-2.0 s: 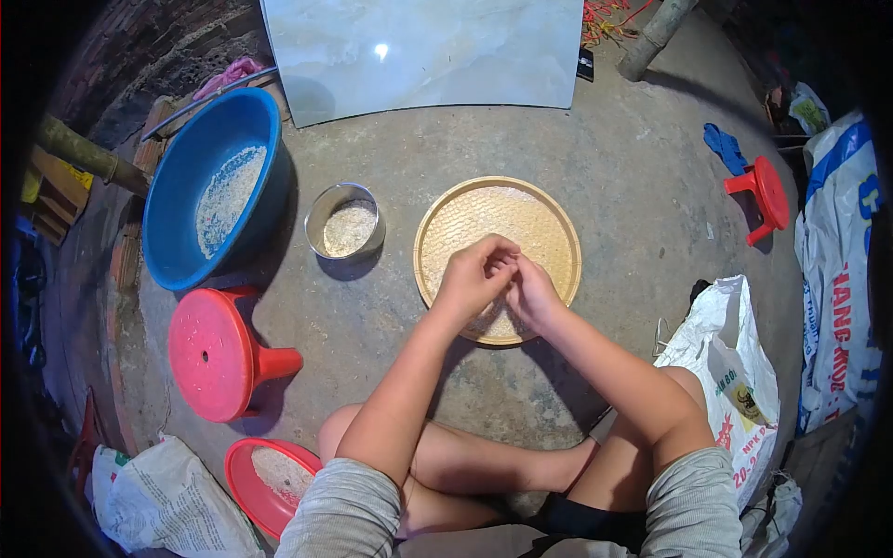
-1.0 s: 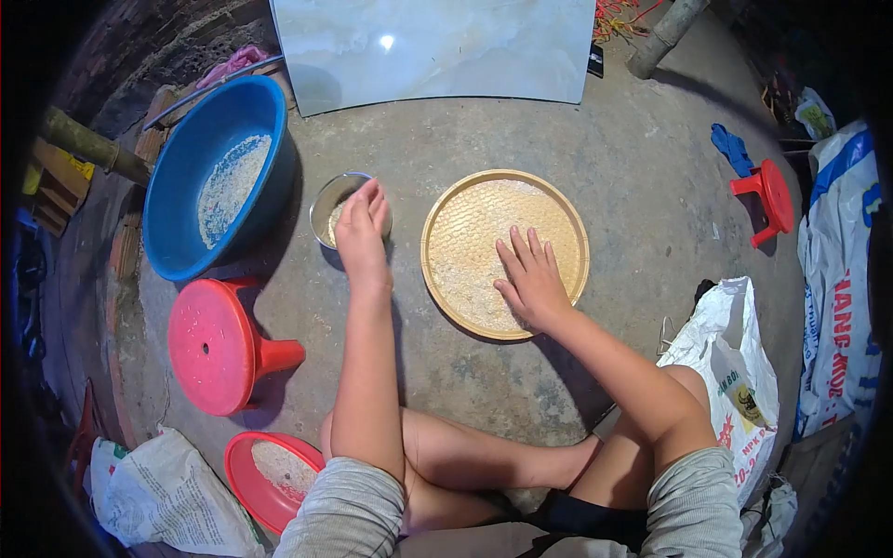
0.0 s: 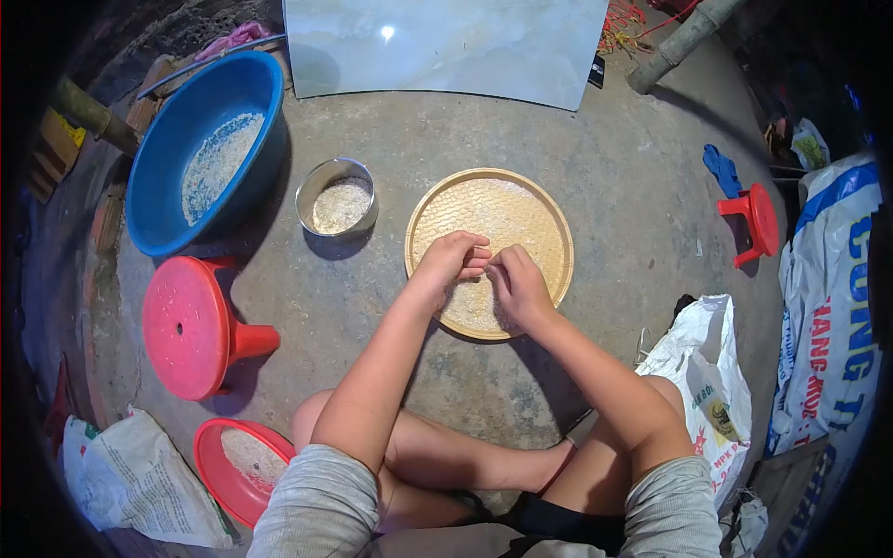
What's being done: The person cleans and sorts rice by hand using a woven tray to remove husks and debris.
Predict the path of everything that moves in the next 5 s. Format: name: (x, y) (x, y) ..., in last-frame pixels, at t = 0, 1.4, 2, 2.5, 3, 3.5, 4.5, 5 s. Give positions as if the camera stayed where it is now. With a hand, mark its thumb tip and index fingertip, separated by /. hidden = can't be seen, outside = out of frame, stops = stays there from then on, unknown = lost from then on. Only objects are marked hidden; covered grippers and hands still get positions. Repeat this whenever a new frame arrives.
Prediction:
left hand: (471, 235)/(484, 243) (476, 246)/(499, 250) (378, 191)/(372, 171) (470, 234)/(479, 236) (440, 222)/(462, 217) (426, 215)/(449, 209) (358, 184)/(368, 175) (457, 206)/(462, 196)
right hand: (492, 273)/(496, 266) (491, 264)/(489, 253) (477, 291)/(487, 247) (483, 279)/(485, 272) (488, 269)/(491, 237) (479, 297)/(477, 284) (483, 287)/(479, 262) (475, 296)/(477, 288)

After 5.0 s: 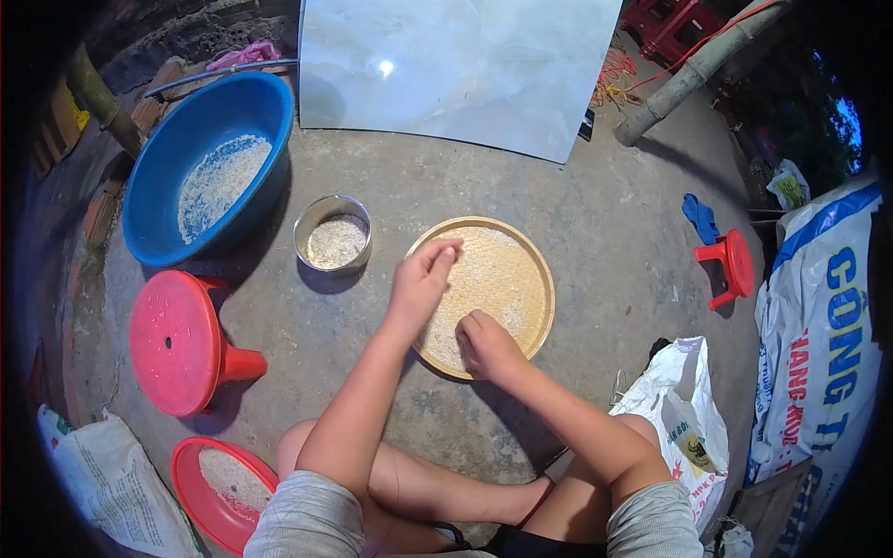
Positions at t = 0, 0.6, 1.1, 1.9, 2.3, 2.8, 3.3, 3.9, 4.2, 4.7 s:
round woven bamboo tray: (476, 297) (476, 297) (476, 297) (476, 297) (476, 297) (476, 297) (480, 302) (523, 319) (559, 320) (530, 316)
left hand: (451, 253)/(456, 243) (429, 260)/(453, 258) (393, 232)/(391, 220) (442, 278)/(464, 277) (365, 228)/(359, 214) (456, 283)/(453, 252) (424, 278)/(416, 256) (423, 277)/(433, 281) (474, 271)/(487, 267) (458, 277)/(457, 248)
right hand: (461, 338)/(464, 331) (470, 321)/(468, 299) (454, 350)/(455, 321) (456, 329)/(464, 289) (453, 337)/(468, 290) (455, 336)/(472, 290) (544, 286)/(546, 286) (631, 300)/(621, 288) (654, 300)/(643, 290) (604, 294)/(600, 276)

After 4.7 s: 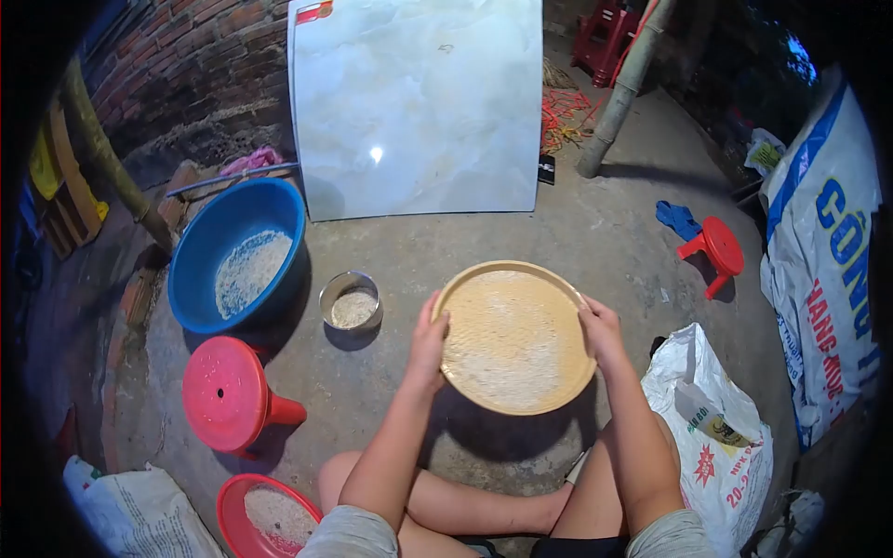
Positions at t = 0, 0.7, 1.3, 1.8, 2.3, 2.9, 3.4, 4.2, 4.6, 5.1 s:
round woven bamboo tray: (513, 338) (464, 338) (466, 335) (474, 337) (469, 351) stops
left hand: (444, 313)/(442, 294) (395, 309)/(397, 290) (399, 316)/(401, 305) (410, 320)/(409, 311) (408, 338)/(402, 332) (492, 376)/(498, 353) (505, 364)/(507, 351) (504, 370)/(504, 358) (500, 386)/(508, 375) (499, 360)/(505, 352)
right hand: (575, 306)/(570, 293) (539, 323)/(539, 310) (538, 319)/(538, 304) (543, 322)/(545, 320) (536, 350)/(540, 340) (525, 347)/(539, 330) (503, 348)/(488, 358) (505, 352)/(490, 358) (529, 340)/(514, 342) (508, 351)/(493, 359)

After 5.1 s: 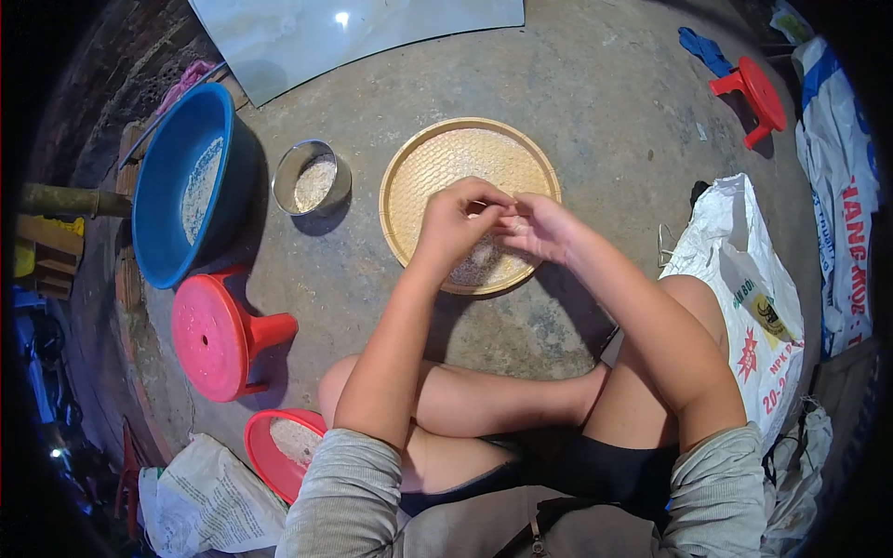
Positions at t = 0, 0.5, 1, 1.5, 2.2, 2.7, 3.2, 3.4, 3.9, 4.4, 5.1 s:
left hand: (500, 213)/(507, 202) (491, 257)/(493, 247) (506, 223)/(505, 203) (487, 237)/(489, 223) (460, 191)/(493, 182) (281, 175)/(305, 158) (284, 155)/(300, 146) (366, 143)/(414, 138) (454, 188)/(484, 184) (405, 176)/(429, 163) (437, 177)/(463, 169)
right hand: (515, 197)/(495, 210) (539, 175)/(517, 181) (512, 192)/(491, 205) (538, 178)/(520, 184) (480, 205)/(464, 203) (492, 208)/(489, 197) (488, 250)/(480, 222) (483, 268)/(475, 255) (488, 209)/(465, 192) (475, 242)/(462, 214) (481, 200)/(469, 170)

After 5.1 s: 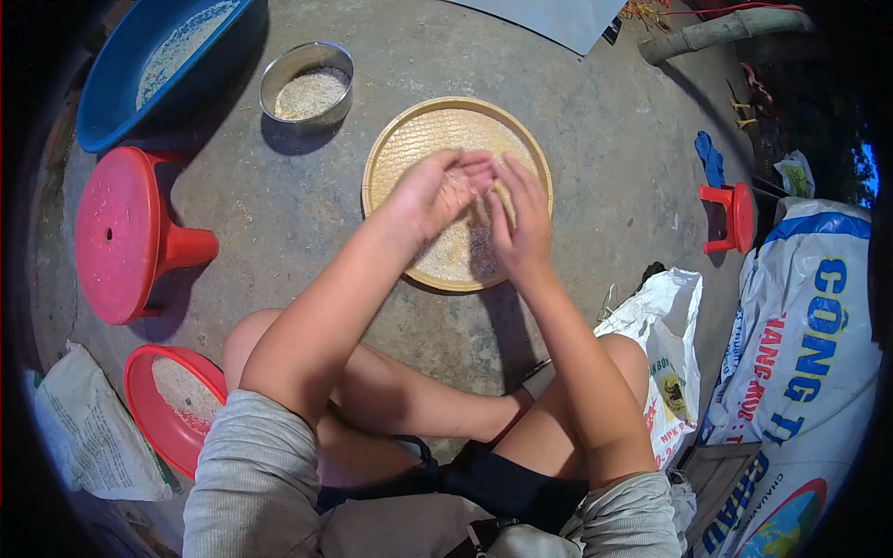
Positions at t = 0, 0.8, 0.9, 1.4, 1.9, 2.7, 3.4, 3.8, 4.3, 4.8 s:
left hand: (453, 152)/(482, 157) (455, 176)/(481, 184) (467, 169)/(495, 177) (470, 169)/(479, 137) (432, 178)/(436, 169) (455, 241)/(470, 222) (495, 203)/(499, 185) (480, 251)/(487, 246) (516, 216)/(529, 202) (470, 165)/(504, 162)
right hand: (494, 199)/(501, 165) (479, 201)/(485, 177) (486, 192)/(500, 165) (516, 196)/(496, 192) (511, 199)/(490, 201) (524, 194)/(505, 194) (529, 194)/(512, 190) (562, 197)/(545, 194) (517, 191)/(496, 187) (472, 212)/(462, 187)

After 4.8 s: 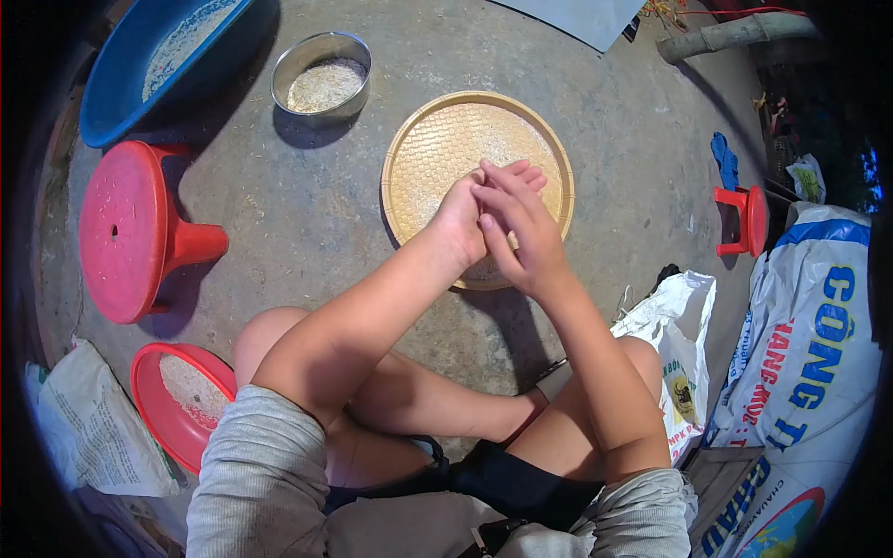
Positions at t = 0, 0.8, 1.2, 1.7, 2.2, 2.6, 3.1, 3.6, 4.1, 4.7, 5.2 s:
left hand: (492, 163)/(527, 161) (430, 128)/(461, 125) (465, 162)/(492, 164) (413, 75)/(439, 78) (393, 57)/(383, 39) (495, 148)/(508, 166) (476, 157)/(503, 165) (430, 128)/(462, 122) (479, 153)/(507, 162) (420, 98)/(451, 95) (310, 69)/(325, 69)
right hand: (496, 212)/(487, 186) (503, 232)/(505, 221) (521, 201)/(524, 189) (505, 211)/(527, 170) (478, 228)/(492, 188) (482, 229)/(481, 215) (492, 207)/(496, 178) (475, 242)/(478, 231) (495, 205)/(498, 185) (470, 242)/(482, 228) (479, 236)/(481, 228)

